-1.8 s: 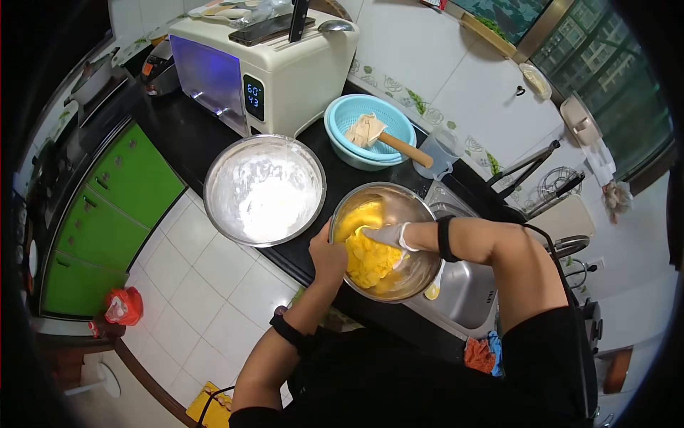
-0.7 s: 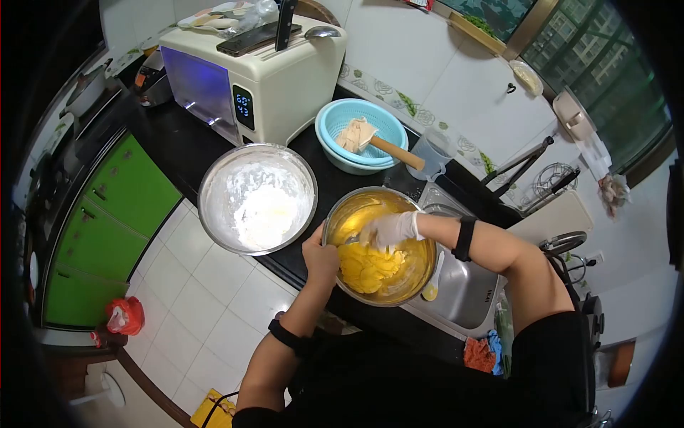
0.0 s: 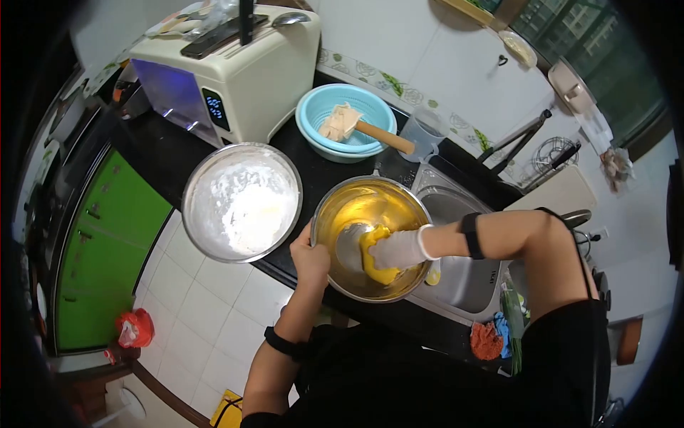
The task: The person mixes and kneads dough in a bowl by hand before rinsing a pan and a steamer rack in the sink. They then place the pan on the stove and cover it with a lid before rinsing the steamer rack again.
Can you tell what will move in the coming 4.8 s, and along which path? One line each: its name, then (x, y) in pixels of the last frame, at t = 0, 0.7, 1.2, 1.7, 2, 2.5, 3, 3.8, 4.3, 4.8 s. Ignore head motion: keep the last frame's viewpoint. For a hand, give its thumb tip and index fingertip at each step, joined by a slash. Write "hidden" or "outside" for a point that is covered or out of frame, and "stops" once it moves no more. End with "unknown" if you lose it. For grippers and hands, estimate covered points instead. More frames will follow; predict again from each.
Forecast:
yellow dough: (379, 257) (365, 252) (364, 265) (360, 259) (365, 256) (368, 268) (365, 257) (355, 260) (357, 256) (361, 265)
right hand: (393, 267)/(379, 264) (365, 238)/(376, 237) (372, 264)/(359, 247) (369, 255)/(362, 251) (370, 236)/(367, 222) (381, 278)/(370, 273) (368, 258)/(361, 256) (346, 254)/(348, 237) (349, 254)/(341, 242) (340, 265)/(333, 250)

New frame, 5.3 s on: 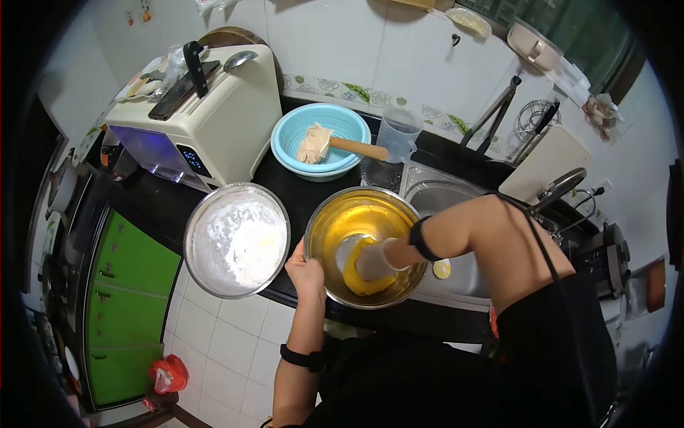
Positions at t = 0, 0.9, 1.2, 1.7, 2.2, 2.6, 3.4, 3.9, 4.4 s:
right hand: (377, 269)/(372, 269) (377, 285)/(358, 280) (378, 278)/(373, 276) (358, 274)/(340, 267) (367, 256)/(346, 249) (380, 276)/(361, 270) (386, 255)/(375, 253) (396, 271)/(384, 271) (346, 261)/(352, 240)

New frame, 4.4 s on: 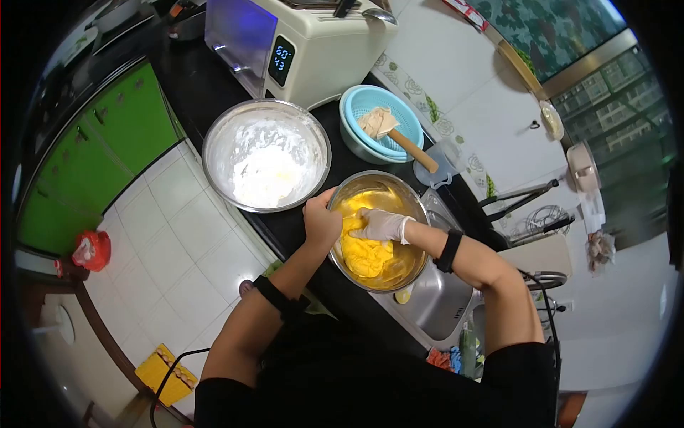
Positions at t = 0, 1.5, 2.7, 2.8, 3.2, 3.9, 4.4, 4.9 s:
right hand: (354, 235)/(364, 221) (383, 267)/(375, 262) (358, 260)/(361, 251) (373, 271)/(377, 261) (363, 253)/(359, 244) (385, 263)/(376, 257) (376, 255)/(367, 245) (345, 225)/(352, 218)

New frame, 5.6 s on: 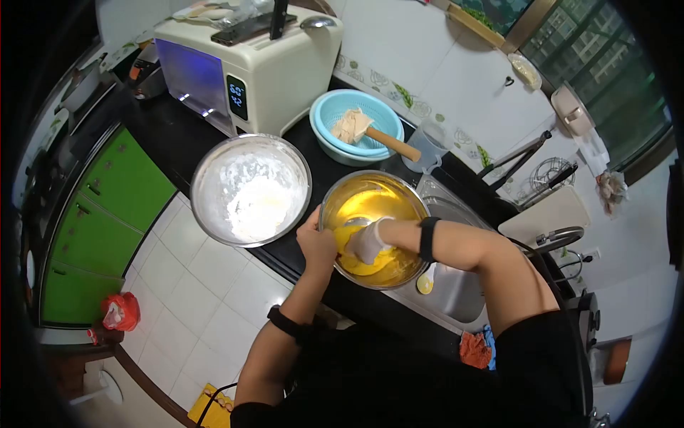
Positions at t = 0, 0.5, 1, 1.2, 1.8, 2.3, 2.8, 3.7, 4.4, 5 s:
yellow dough: (362, 251) (380, 257) (370, 241) (374, 242) (370, 253) (364, 248) (373, 251) (378, 242) (372, 253) (373, 247)
left hand: (327, 230)/(327, 202) (326, 229)/(325, 202) (331, 231)/(331, 201) (331, 229)/(331, 201) (330, 225)/(331, 198) (333, 226)/(335, 197) stops
right hand: (368, 260)/(357, 258) (362, 266)/(357, 261) (377, 253)/(362, 249) (378, 256)/(365, 247) (381, 261)/(372, 248) (368, 259)/(363, 256) (346, 254)/(341, 244) (386, 248)/(368, 237) (389, 264)/(384, 262) (356, 238)/(350, 231)

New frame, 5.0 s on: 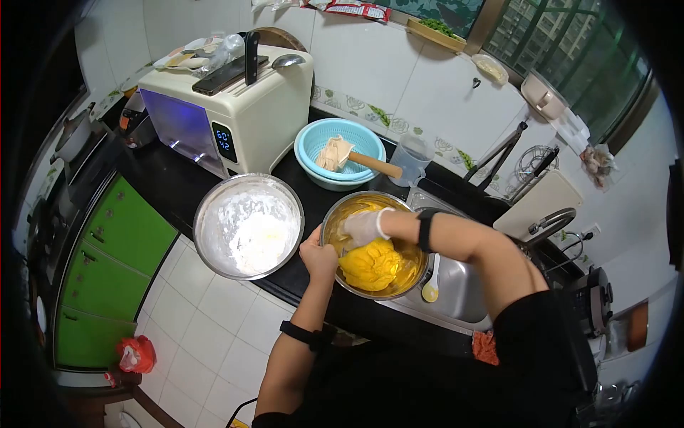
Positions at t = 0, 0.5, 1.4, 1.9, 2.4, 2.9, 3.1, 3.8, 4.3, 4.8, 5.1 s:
right hand: (352, 258)/(347, 252) (393, 279)/(379, 275) (368, 253)/(364, 234) (363, 281)/(355, 269) (374, 273)/(358, 264) (351, 244)/(349, 240) (346, 274)/(340, 268) (397, 261)/(389, 253) (382, 246)/(378, 236) (377, 274)/(371, 266) (373, 275)/(369, 272)

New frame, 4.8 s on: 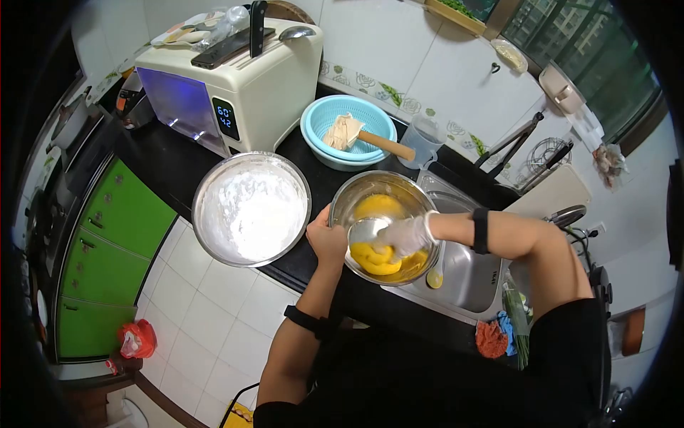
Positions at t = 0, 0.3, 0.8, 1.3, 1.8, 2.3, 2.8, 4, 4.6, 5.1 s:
steel mixing bowl: (386, 227) (386, 226) (407, 247) (411, 246) (399, 235) (411, 240) (418, 244) (413, 238) (405, 233) (395, 229)
left hand: (337, 224)/(337, 201) (337, 227)/(336, 200) (357, 246)/(364, 213) (363, 250)/(368, 216) (352, 245)/(352, 212) (363, 251)/(368, 215) (371, 243)/(378, 210) (366, 240)/(377, 205) (357, 231)/(361, 199) (352, 232)/(351, 203)
right hand: (387, 262)/(381, 252) (381, 260)/(377, 257) (411, 257)/(402, 241) (394, 213)/(388, 216) (371, 271)/(367, 262) (390, 241)/(385, 233) (366, 253)/(362, 244) (362, 246)/(369, 227) (392, 258)/(386, 256) (397, 253)/(391, 243)

